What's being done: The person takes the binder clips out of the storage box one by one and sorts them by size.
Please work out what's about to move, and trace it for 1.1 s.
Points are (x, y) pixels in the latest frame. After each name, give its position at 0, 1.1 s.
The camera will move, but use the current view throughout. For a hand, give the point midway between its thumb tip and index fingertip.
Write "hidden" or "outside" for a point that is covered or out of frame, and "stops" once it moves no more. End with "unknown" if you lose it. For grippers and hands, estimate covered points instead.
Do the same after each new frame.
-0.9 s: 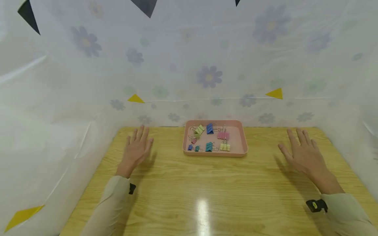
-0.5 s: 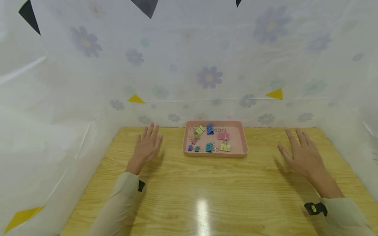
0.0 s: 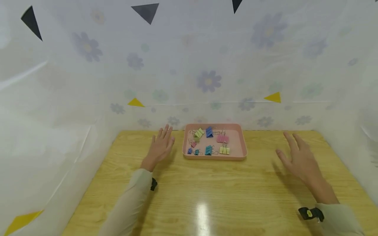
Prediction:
left hand: (175, 131) (187, 135)
right hand: (283, 141) (265, 144)

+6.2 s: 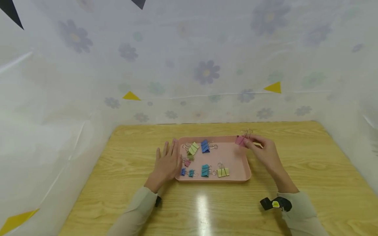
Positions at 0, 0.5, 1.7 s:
large pink binder clip: (242, 140) (251, 138) (258, 138)
right hand: (246, 138) (256, 135) (264, 136)

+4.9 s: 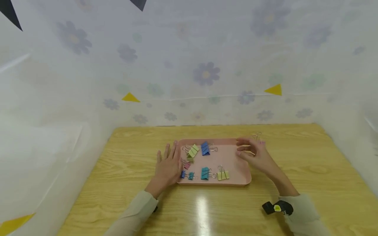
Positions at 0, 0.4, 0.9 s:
right hand: (239, 146) (228, 157) (222, 166)

